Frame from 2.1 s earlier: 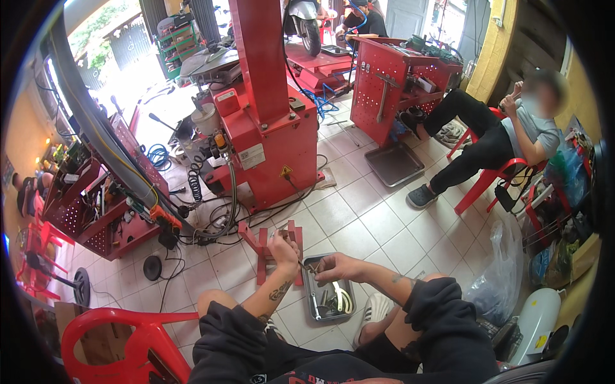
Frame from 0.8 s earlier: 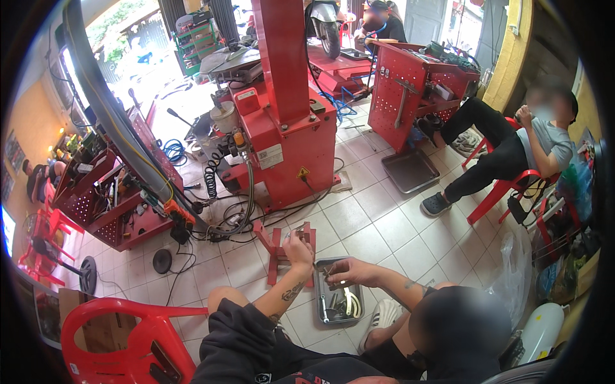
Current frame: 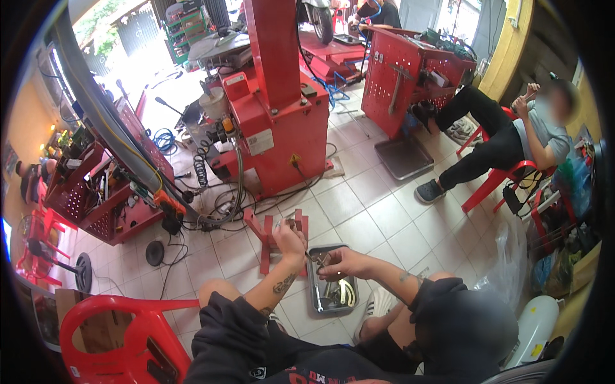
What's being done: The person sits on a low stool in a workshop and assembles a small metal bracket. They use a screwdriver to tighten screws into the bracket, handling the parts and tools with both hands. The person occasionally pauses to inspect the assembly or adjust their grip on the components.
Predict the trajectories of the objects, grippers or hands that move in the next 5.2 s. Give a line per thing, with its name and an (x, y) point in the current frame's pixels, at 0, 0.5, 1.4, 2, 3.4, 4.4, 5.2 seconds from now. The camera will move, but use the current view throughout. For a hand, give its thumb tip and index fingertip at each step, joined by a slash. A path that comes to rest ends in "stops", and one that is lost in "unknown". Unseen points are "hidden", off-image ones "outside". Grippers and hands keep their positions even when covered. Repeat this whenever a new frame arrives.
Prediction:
small dark metal plate: (320, 262) (320, 268) (320, 265) (325, 266) (330, 273) (322, 269) (329, 274)
right hand: (322, 269)/(320, 272) (327, 272)/(317, 272) (324, 271)/(321, 273) (326, 274)/(323, 273) (326, 272)/(317, 253) stops

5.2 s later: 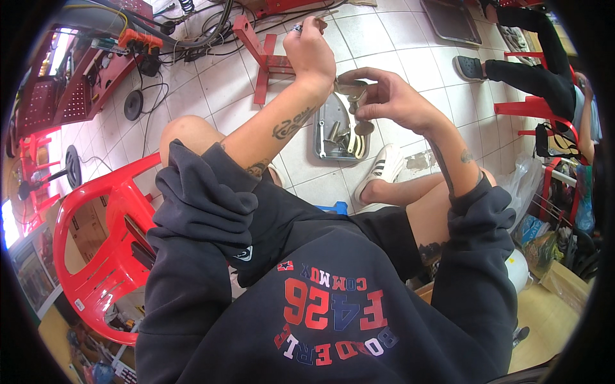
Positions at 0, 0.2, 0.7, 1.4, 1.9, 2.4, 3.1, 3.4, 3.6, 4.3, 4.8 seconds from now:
brass-colored metal bracket: (328, 55) (329, 55) (329, 56) (329, 56) (334, 60) (326, 71) (333, 51) (343, 56) (348, 52) (358, 77) (357, 67)
silver socket wrench: (322, 138) (322, 138) (322, 138) (322, 138) (322, 138) (322, 138) (330, 131) (331, 134) (380, 107) (382, 70) (395, 65)
small dark metal plate: (360, 113) (365, 104) (365, 116) (365, 108) (364, 101) (343, 131) hidden hidden hidden hidden hidden
left hand: (310, 21)/(327, 31) (310, 21)/(327, 30) (311, 21)/(327, 32) (311, 20)/(328, 32) (307, 13)/(327, 33) (293, 5)/(320, 23) (324, 20)/(361, 24) (330, 14)/(380, 26) (336, 12)/(382, 30) (366, 35)/(372, 47) (364, 41)/(371, 51)
right hand: (358, 116)/(343, 83) (351, 118)/(340, 88) (355, 114)/(343, 75) (353, 117)/(343, 82) (364, 112)/(363, 102) (343, 135)/(344, 131) (321, 146)/(325, 145) (330, 143)/(336, 150) (379, 102)/(381, 111) (405, 72)/(403, 83) (416, 65)/(413, 75)

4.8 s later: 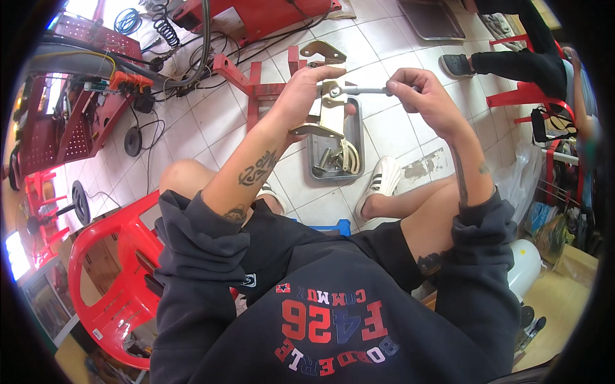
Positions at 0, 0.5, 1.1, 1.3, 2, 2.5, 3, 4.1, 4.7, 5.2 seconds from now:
brass-colored metal bracket: (332, 97) (327, 102) (329, 102) (337, 104) (331, 102) (335, 112) (336, 110) (320, 117) (331, 118) (338, 145)
silver socket wrench: (367, 90) (362, 86) (361, 91) (373, 92) (369, 93) (366, 110) (371, 104) (354, 114) (360, 113) (364, 137)
left hand: (334, 69)/(344, 77) (332, 69)/(337, 76) (347, 90)/(335, 71) (351, 93)/(338, 75) (347, 96)/(337, 76) (349, 107)/(346, 85) (345, 102)/(336, 93) (331, 107)/(331, 106) (343, 118)/(334, 107) (353, 143)/(346, 123)
right hand: (389, 86)/(388, 95) (388, 84)/(386, 84) (383, 91)/(382, 91) (386, 90)/(386, 88) (383, 93)/(387, 93) (366, 123)/(385, 118) (361, 112)/(388, 107) (348, 121)/(378, 121) (363, 127)/(353, 62) (356, 161)/(334, 96)

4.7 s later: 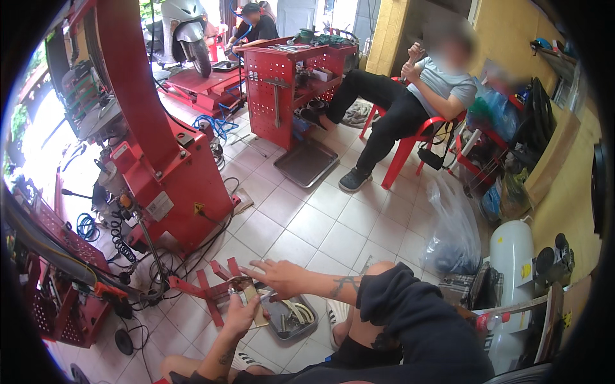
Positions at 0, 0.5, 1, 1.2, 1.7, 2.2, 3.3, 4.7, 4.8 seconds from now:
brass-colored metal bracket: (251, 300) (266, 314) (260, 306) (252, 299) (236, 285) (238, 285) (241, 286) (267, 297) (264, 297)
silver socket wrench: (261, 291) (274, 302) (266, 292) (263, 288) (245, 285) (256, 280) (262, 277) (270, 267) (269, 265)
left hand: (257, 297)/(250, 292) (272, 308)/(264, 298) (265, 299)/(262, 291) (250, 285)/(250, 284) (230, 276)/(229, 270) (242, 282)/(232, 270) (244, 281)/(236, 274) (268, 294)/(259, 276) (264, 291)/(256, 275)
right hand: (272, 296)/(242, 264) (280, 317)/(244, 288) (277, 293)/(242, 270) (269, 292)/(249, 267) (254, 288)/(254, 282) (260, 276)/(271, 274) (272, 267)/(274, 269) (269, 249)/(264, 245) (270, 247)/(265, 243)

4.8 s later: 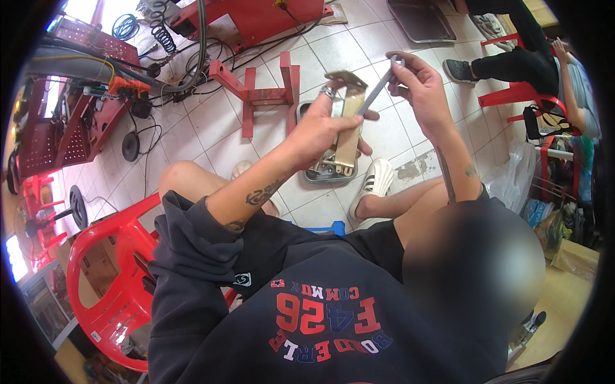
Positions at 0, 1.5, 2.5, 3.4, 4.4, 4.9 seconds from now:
brass-colored metal bracket: (350, 124) (327, 103) (351, 124) (349, 126) (309, 84) (358, 127)
silver socket wrench: (379, 87) (371, 83) (384, 90) (377, 109) (355, 91) (389, 99)
left hand: (359, 117)/(351, 90) (344, 94)/(326, 82) (363, 119)/(352, 88) (363, 139)/(362, 113) (318, 75)/(309, 63) (368, 131)/(364, 99)
right hand: (396, 67)/(388, 58) (400, 63)/(395, 66) (409, 64)/(397, 66) (389, 78)/(387, 82) (383, 88)/(380, 94) (406, 66)/(399, 73)

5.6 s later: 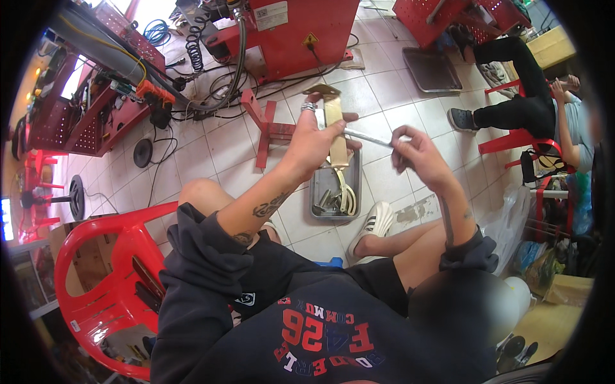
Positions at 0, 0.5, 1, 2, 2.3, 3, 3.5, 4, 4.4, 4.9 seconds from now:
brass-colored metal bracket: (335, 130) (365, 163) (346, 133) (342, 132) (349, 140) (357, 170) (356, 160) (328, 129) (365, 179) (344, 140)
silver socket wrench: (369, 139) (399, 140) (388, 133) (380, 146) (384, 144) (389, 148) (393, 141) (363, 136) (386, 159) (381, 141)
left hand: (344, 124)/(333, 106) (379, 163)/(370, 133) (360, 127)/(346, 109) (356, 120)/(341, 117) (360, 131)/(350, 124) (372, 163)/(370, 145) (369, 157)/(358, 133) (339, 120)/(333, 111) (376, 180)/(378, 154) (358, 141)/(349, 118)
right hand: (395, 140)/(394, 143) (423, 117)/(416, 115) (421, 123)/(415, 120) (404, 150)/(408, 148) (407, 142)/(407, 142) (410, 132)/(406, 131) (417, 124)/(409, 126) (395, 142)/(387, 140) (405, 131)/(400, 121) (409, 130)/(400, 127)

